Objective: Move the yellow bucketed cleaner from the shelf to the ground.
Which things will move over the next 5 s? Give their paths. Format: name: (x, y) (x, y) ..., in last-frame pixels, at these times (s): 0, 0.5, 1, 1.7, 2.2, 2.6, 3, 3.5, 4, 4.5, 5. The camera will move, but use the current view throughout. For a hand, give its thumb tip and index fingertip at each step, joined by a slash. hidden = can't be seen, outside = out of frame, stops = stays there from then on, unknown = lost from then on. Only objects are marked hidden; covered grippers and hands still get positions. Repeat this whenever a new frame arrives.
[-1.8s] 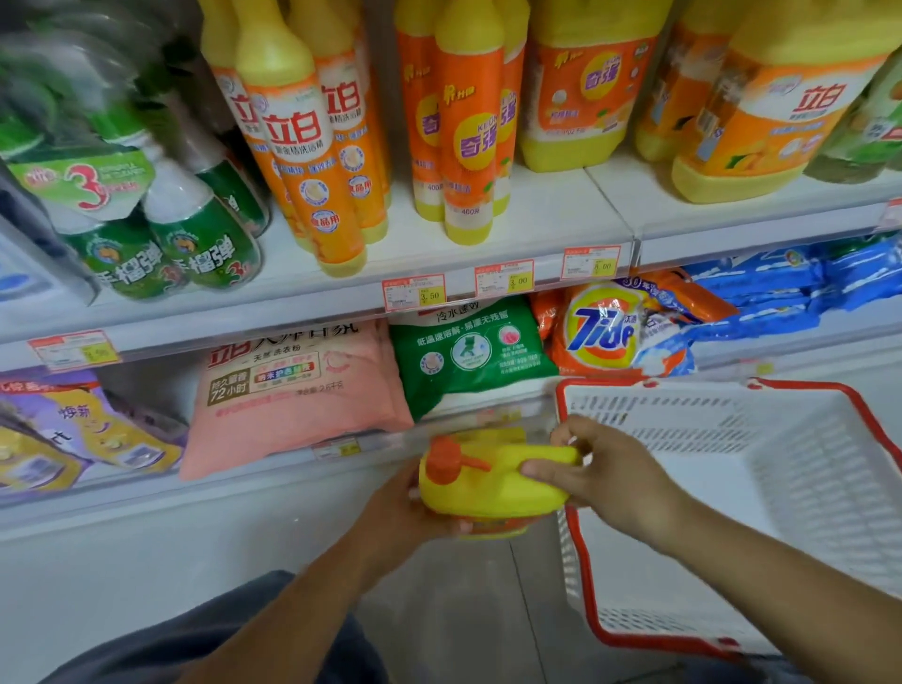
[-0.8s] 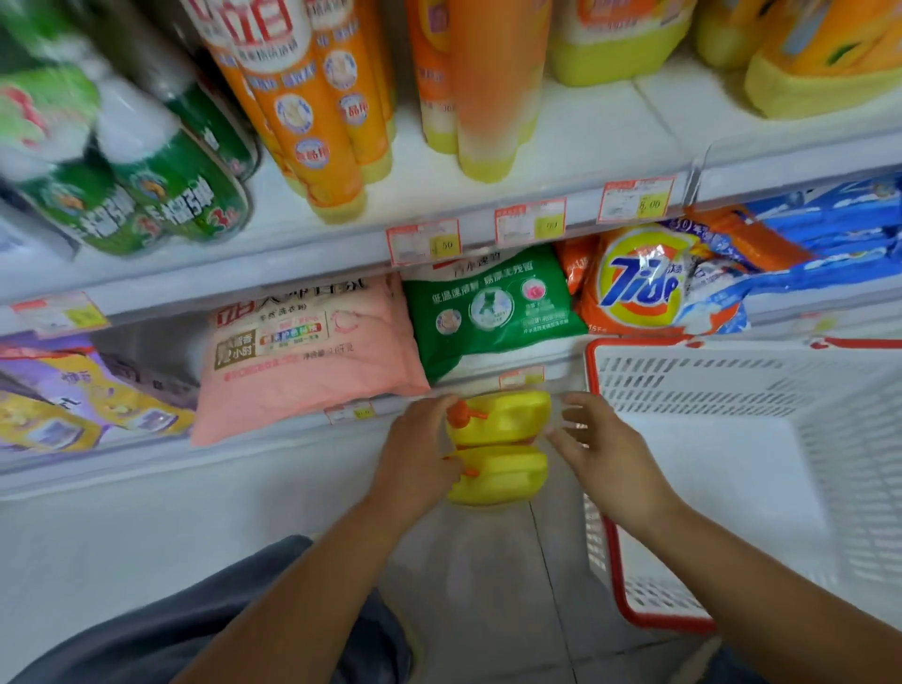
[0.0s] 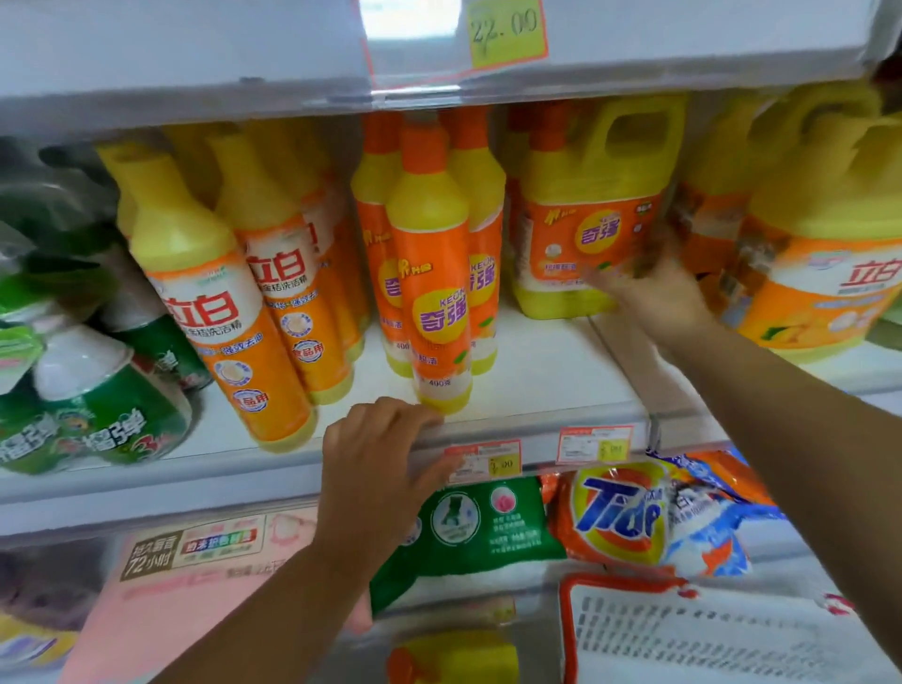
yellow detergent jug with orange pump: (589, 214) (585, 221) (634, 254) outside outside outside outside outside outside outside outside
left hand: (459, 446)/(433, 421) (458, 449)/(436, 419) (456, 450)/(444, 414) outside outside outside outside outside outside outside (495, 461)/(480, 390)
right hand: (570, 269)/(631, 220) (562, 272)/(625, 229) (608, 300)/(640, 259) unknown

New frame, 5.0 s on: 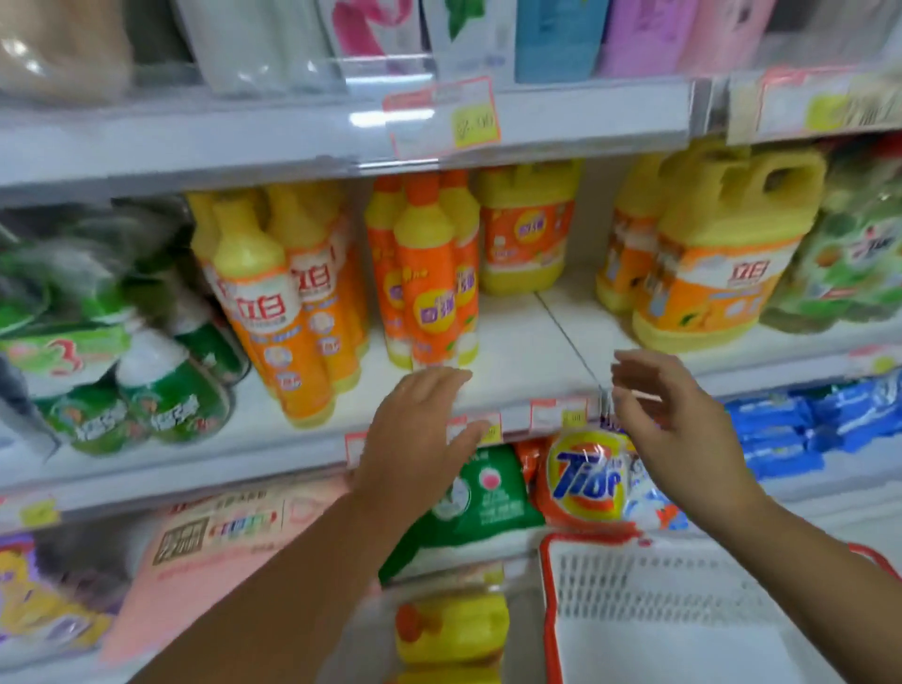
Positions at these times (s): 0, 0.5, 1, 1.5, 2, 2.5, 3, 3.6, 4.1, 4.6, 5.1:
yellow detergent jug with orange pump: (526, 226) (526, 226) (527, 221) (545, 248) (658, 351) (565, 619) (534, 597) (526, 577) (588, 497) (599, 278) (566, 255)
left hand: (481, 418)/(468, 368) (533, 407)/(515, 382) (532, 408)/(514, 383) (534, 406)/(518, 384) (582, 477)/(535, 396) outside/(471, 554) outside/(465, 537) (463, 641)/(456, 547) (531, 583)/(493, 494) (551, 356)/(528, 304) (543, 397)/(516, 332)
right hand: (614, 394)/(611, 360) (537, 275)/(574, 246) (523, 256)/(562, 227) (537, 292)/(557, 262) (649, 436)/(659, 370) (688, 503)/(647, 471) (656, 556)/(623, 445) (647, 544)/(612, 431) (587, 569)/(589, 480) (602, 324)/(608, 262) (564, 305)/(586, 260)

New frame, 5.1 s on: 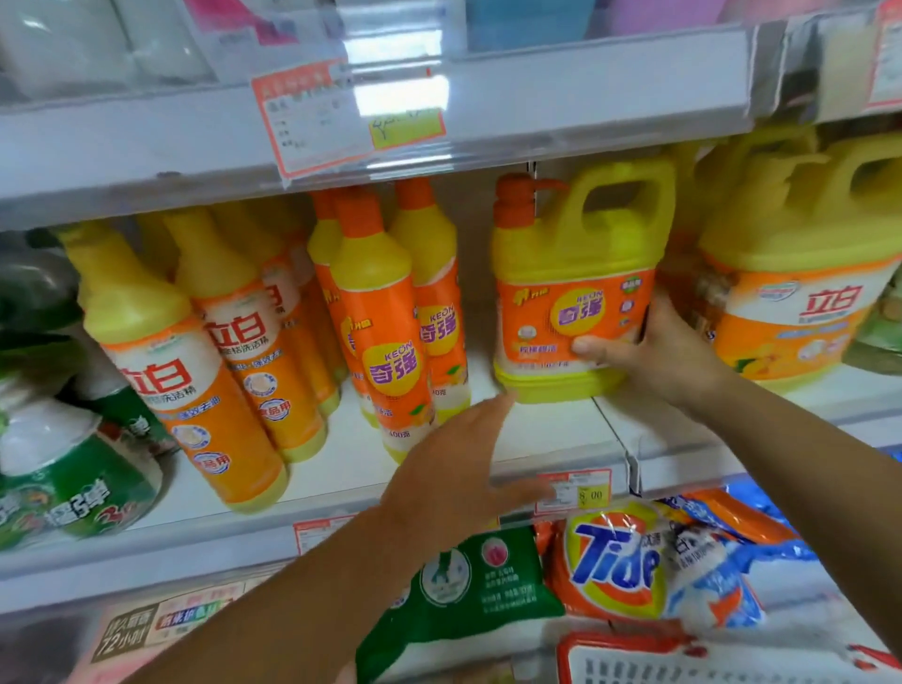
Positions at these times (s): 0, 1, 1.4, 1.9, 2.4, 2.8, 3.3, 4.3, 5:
yellow detergent jug with orange pump: outside outside outside outside outside (631, 547) (598, 309) (549, 271) (550, 295)
yellow detergent jug with orange pump: (575, 286) (539, 247) (535, 274) (535, 274) (535, 274) (535, 274) (535, 274) hidden hidden
left hand: (549, 475)/(515, 383) (527, 474)/(510, 444) outside/(445, 627) outside outside outside/(534, 501) (585, 342)/(522, 263) (513, 361)/(486, 319) outside
right hand: (576, 347)/(603, 289) (550, 314)/(577, 282) (577, 575)/(575, 530) outside outside (674, 656)/(695, 526) (625, 359)/(637, 289) (584, 348)/(608, 315) outside

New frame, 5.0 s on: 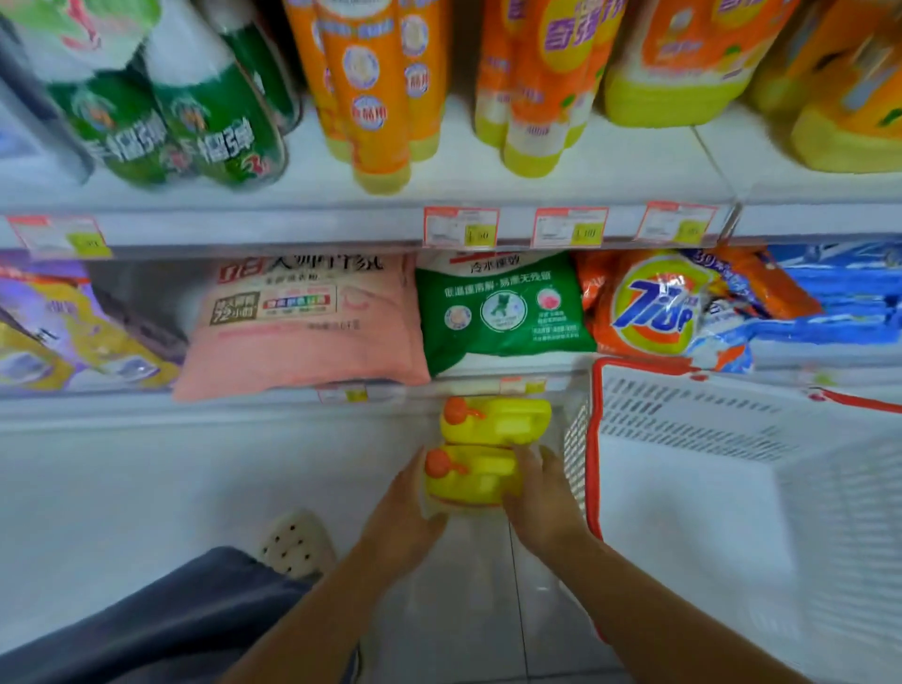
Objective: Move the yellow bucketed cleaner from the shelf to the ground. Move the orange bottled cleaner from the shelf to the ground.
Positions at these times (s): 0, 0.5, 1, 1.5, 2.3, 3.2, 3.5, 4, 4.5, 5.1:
yellow detergent jug with orange pump: (496, 420) (496, 420) (496, 420) (496, 420) (496, 420) (483, 432) (513, 442) (794, 223) (856, 10) outside
yellow detergent jug with orange pump: (475, 475) (531, 485) (829, 208) (816, 20) outside outside stops
left hand: (442, 510)/(436, 447) (503, 536)/(481, 437) (736, 285)/(720, 175) (773, 58)/outside (683, 100)/(644, 57) (433, 488)/(408, 432) (478, 498)/(463, 407) (711, 310)/(692, 199) (791, 74)/outside (745, 116)/(698, 24)
right hand: (509, 488)/(514, 448) (571, 469)/(565, 434) (793, 292)/(866, 211) (810, 89)/(853, 30) (727, 108)/(762, 63) (521, 430)/(513, 400) (553, 427)/(547, 403) (746, 314)/(780, 233) (799, 101)/(865, 1) (802, 88)/(852, 34)

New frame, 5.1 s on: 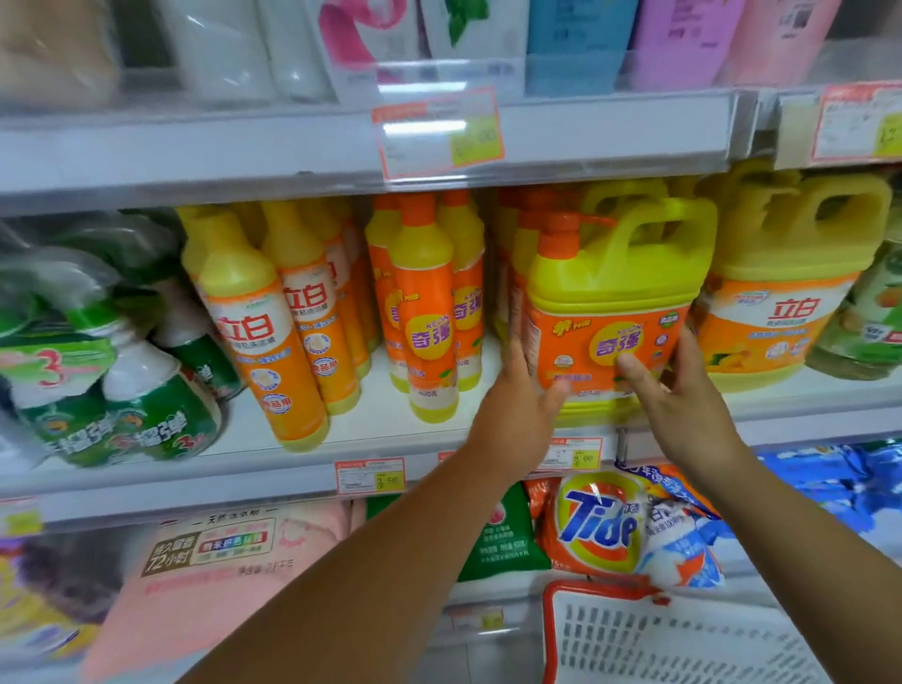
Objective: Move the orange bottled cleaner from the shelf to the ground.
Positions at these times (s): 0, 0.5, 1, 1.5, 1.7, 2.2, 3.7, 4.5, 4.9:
slim orange-labelled bottle with orange cap: (426, 313) (430, 312) (455, 367) (554, 594) (574, 609) (560, 557) (440, 670) outside outside
left hand: (581, 378)/(533, 313) (427, 405)/(389, 337) (412, 493)/(373, 375) outside outside outside/(501, 637) (282, 551)/(254, 473) (279, 566)/(268, 483) (333, 530)/(322, 452)
right hand: (620, 354)/(650, 311) (379, 288)/(455, 222) (380, 387)/(441, 281) (591, 529)/(612, 477) (651, 526)/(632, 477) (615, 485)/(614, 419) outside/(430, 645) outside/(434, 666) (444, 395)/(460, 359)

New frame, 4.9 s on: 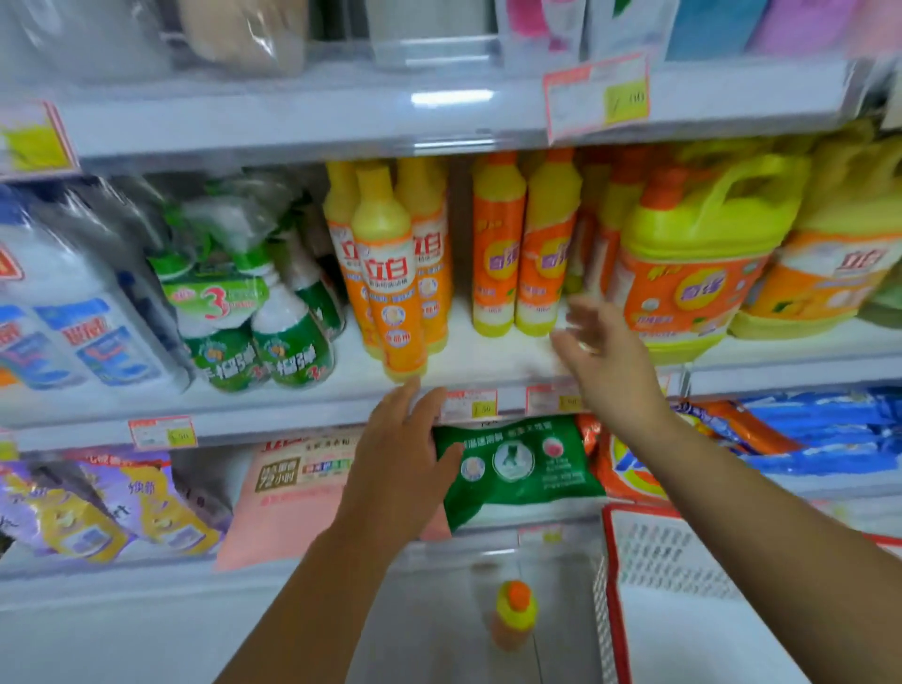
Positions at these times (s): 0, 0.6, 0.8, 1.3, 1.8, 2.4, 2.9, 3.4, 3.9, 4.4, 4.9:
slim orange-labelled bottle with orange cap: (547, 247) (552, 253) (543, 310) (613, 485) (645, 476) (651, 474) (653, 496) (670, 492) (698, 514) (741, 631) outside
left hand: (458, 438)/(441, 378) (470, 429)/(451, 372) (536, 444)/(504, 378) (611, 633)/(593, 538) (653, 599)/(618, 514) (646, 599)/(601, 514) (639, 612)/(621, 542) (634, 628)/(618, 530) (680, 647)/(646, 543) (660, 652)/(635, 571) (636, 655)/(624, 582)
right hand: (550, 330)/(560, 300) (520, 271)/(551, 246) (508, 338)/(529, 310) (674, 436)/(667, 370) (673, 444)/(669, 380) (674, 444)/(680, 406) (685, 435)/(667, 404) (730, 439)/(678, 391) (699, 499)/(702, 421) (719, 630)/(754, 595) (657, 664)/(702, 658)

